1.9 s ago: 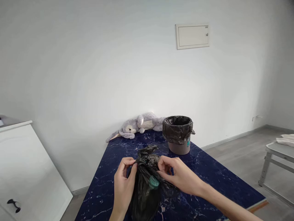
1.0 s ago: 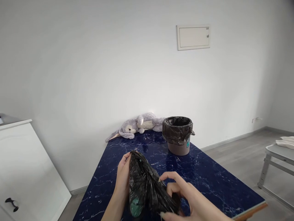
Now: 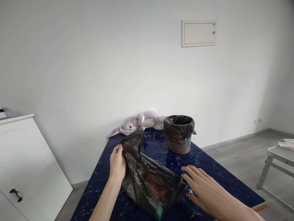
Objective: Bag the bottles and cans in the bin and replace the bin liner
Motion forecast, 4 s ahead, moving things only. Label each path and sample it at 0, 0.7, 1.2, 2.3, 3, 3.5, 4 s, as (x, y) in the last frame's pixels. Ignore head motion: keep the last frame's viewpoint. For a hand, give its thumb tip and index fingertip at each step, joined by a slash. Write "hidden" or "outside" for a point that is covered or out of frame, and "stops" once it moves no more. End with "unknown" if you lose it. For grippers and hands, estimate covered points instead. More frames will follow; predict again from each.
black plastic bag: (149, 181) (147, 188) (136, 198) (143, 188) (148, 194) stops
clear bottle with teal cap: hidden hidden (145, 205) (145, 205) (143, 188) (99, 153) (96, 170)
left hand: (125, 142)/(123, 145) (134, 191)/(140, 183) (123, 213)/(129, 205) (134, 184)/(134, 170) (141, 194)/(151, 183) (92, 150)/(95, 145) (99, 160)/(91, 161)
right hand: (192, 191)/(179, 179) outside (180, 217)/(170, 207) (166, 185)/(160, 169) (168, 185)/(163, 176) (170, 184)/(164, 175) (169, 187)/(165, 178)

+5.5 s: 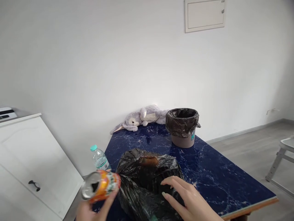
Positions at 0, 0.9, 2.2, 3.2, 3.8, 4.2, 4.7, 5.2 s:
black plastic bag: (148, 183) (148, 183) (159, 188) (159, 187) (159, 187) (152, 191) (155, 194) (163, 194)
orange soda can: (101, 187) (94, 179) (98, 177) stops
orange soda can: (150, 161) (151, 161) (127, 180) (87, 198) stops
clear bottle with teal cap: hidden hidden hidden hidden hidden (149, 210) (152, 214) (164, 190)
left hand: (114, 189)/(106, 179) (104, 175)/(93, 177) (136, 185)/(129, 170) (114, 200)/(106, 193) (133, 197)/(131, 188) unknown
right hand: (166, 195)/(160, 184) (153, 168)/(150, 159) (165, 162)/(160, 160) (166, 196)/(159, 193) (155, 190)/(153, 187) (151, 197)/(153, 190) (155, 220)/(156, 204) (170, 196)/(166, 181)

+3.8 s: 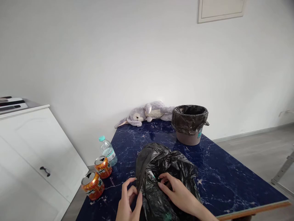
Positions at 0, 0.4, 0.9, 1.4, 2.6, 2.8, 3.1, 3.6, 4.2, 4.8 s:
black plastic bag: (164, 180) (157, 183) (161, 186) (171, 187) (171, 187) (171, 187) (171, 187) (173, 187) (187, 193) (208, 193)
clear bottle with teal cap: hidden (154, 200) (157, 204) (172, 183) (119, 157) stops
right hand: (160, 182)/(158, 180) (156, 189)/(157, 182) (160, 211)/(161, 195) (178, 189)/(174, 174) (179, 176)/(176, 174) (179, 177)/(176, 174) (179, 177)/(176, 175) (181, 181)/(177, 178) (187, 173)/(191, 176) (224, 170)/(230, 171)

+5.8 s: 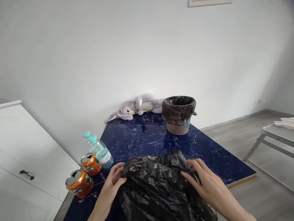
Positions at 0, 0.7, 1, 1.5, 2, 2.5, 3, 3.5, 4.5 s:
black plastic bag: (161, 187) (162, 180) (163, 184) (153, 177) (151, 176) (151, 174) (165, 177) (157, 175) (172, 165)
left hand: (126, 174)/(123, 164) (122, 164)/(118, 156) (131, 173)/(135, 165) (135, 158)/(132, 149) (135, 164)/(131, 153) (134, 165)/(133, 157) (134, 180)/(138, 169) (128, 191)/(130, 171) (134, 187)/(140, 172)
right hand: (185, 172)/(184, 165) (198, 154)/(200, 151) (190, 164)/(187, 157) (169, 184)/(161, 176) (170, 188)/(169, 196) (157, 186)/(168, 196) (195, 187)/(192, 170) (171, 195)/(166, 171) (137, 182)/(133, 163)

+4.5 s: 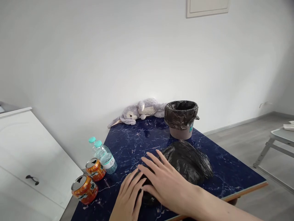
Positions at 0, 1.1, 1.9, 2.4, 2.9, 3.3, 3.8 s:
black plastic bag: (177, 171) (171, 173) (175, 162) (197, 156) (191, 157) (197, 156) (216, 156)
left hand: (139, 193)/(144, 177) (150, 201)/(150, 180) (143, 181)/(147, 169) (138, 187)/(141, 176) stops
right hand: (143, 188)/(138, 167) (160, 173)/(152, 169) (164, 168)/(164, 155) (188, 156)/(191, 146) (172, 175)/(165, 158) (174, 163)/(170, 152) (185, 158)/(183, 146)

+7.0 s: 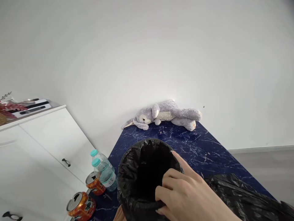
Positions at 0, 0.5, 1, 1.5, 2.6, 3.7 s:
clear bottle with teal cap: (106, 175) (106, 175) (106, 175) (105, 181) (96, 159) hidden
right hand: (161, 199)/(163, 204) outside/(191, 220) outside outside outside (154, 151)/(158, 140)

